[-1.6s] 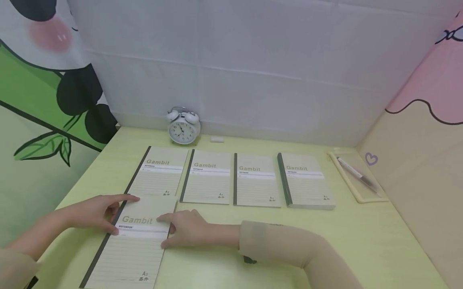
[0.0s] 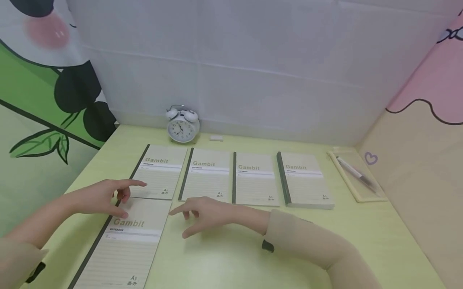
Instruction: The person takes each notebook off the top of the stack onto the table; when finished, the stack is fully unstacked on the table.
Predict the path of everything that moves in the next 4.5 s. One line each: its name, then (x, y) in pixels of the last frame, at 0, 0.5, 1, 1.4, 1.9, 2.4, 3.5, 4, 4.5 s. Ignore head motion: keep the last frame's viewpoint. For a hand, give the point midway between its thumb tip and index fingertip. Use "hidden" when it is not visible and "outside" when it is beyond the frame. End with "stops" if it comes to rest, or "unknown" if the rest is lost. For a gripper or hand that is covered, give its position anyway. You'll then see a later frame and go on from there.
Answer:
left hand: (133, 200) (167, 187) (206, 175) (237, 171) (267, 169) (274, 170) (280, 174) (280, 173) (281, 166)
right hand: (171, 224) (209, 200) (260, 173) (295, 165) (311, 165) (313, 169) (313, 175) (317, 168) (320, 163)

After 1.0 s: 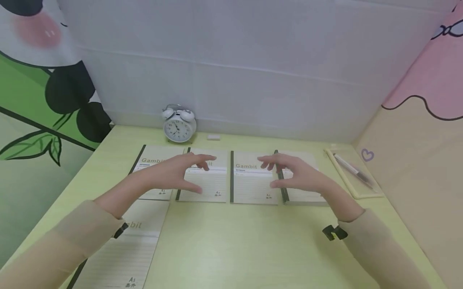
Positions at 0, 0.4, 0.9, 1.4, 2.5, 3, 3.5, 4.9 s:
beige Gambit notebook: (303, 178) (303, 178) (303, 178) (303, 178) (305, 175) (307, 171) (309, 167) (289, 147)
left hand: (203, 175) (235, 170) (265, 168) (272, 169) (278, 172) (278, 172) (279, 164) (257, 137)
right hand: (258, 172) (293, 163) (309, 163) (310, 167) (311, 172) (315, 166) (318, 161) (302, 144)

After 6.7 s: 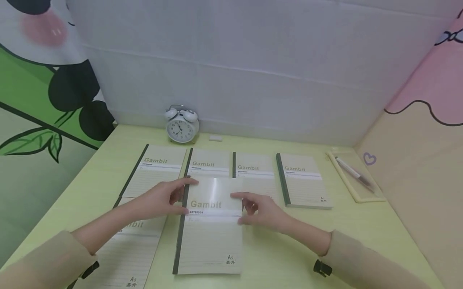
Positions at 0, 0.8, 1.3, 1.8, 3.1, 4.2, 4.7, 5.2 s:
beige Gambit notebook: (211, 224) (196, 244) (193, 248) (193, 249) (202, 251) stops
left hand: (188, 198) (177, 217) (176, 221) (179, 216) (241, 165) (277, 171) (278, 177) (279, 178)
right hand: (228, 208) (214, 227) (211, 232) (213, 230) (295, 171) (313, 171) (312, 177) (311, 177)

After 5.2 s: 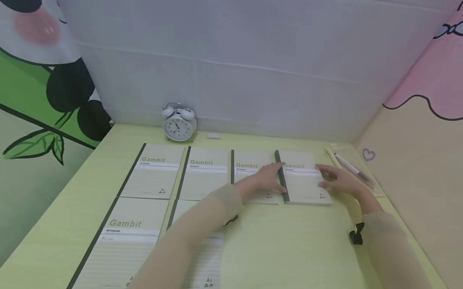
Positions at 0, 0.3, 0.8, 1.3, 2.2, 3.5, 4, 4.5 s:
beige Gambit notebook: (303, 177) (304, 176) (305, 174) (305, 171) (300, 162) (277, 191) (269, 219) (261, 242)
left hand: (278, 175) (279, 175) (277, 173) (277, 163) (271, 150) (249, 173) (242, 197) (237, 219)
right hand: (310, 174) (312, 170) (314, 167) (316, 164) (314, 155) (289, 178) (278, 200) (271, 220)

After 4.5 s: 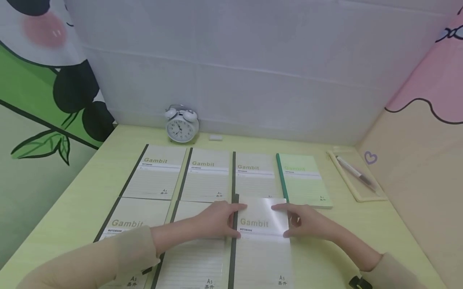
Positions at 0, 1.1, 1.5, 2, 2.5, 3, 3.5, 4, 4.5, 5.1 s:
left hand: (238, 220) (239, 221) (251, 200) (272, 182) (280, 175) (277, 175) (277, 179) unknown
right hand: (272, 221) (271, 222) (282, 202) (301, 177) (307, 169) (310, 175) (309, 177) (310, 173) (314, 170) (319, 166)

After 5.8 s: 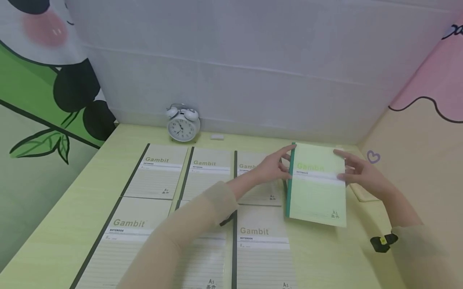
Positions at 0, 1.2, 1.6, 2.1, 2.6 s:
green Gambit notebook: (318, 184) (323, 235) (324, 245) (325, 252) (325, 252)
left hand: (287, 160) (287, 206) (281, 218) (280, 224) (280, 224)
right hand: (328, 164) (331, 204) (328, 215) (328, 223) (326, 225)

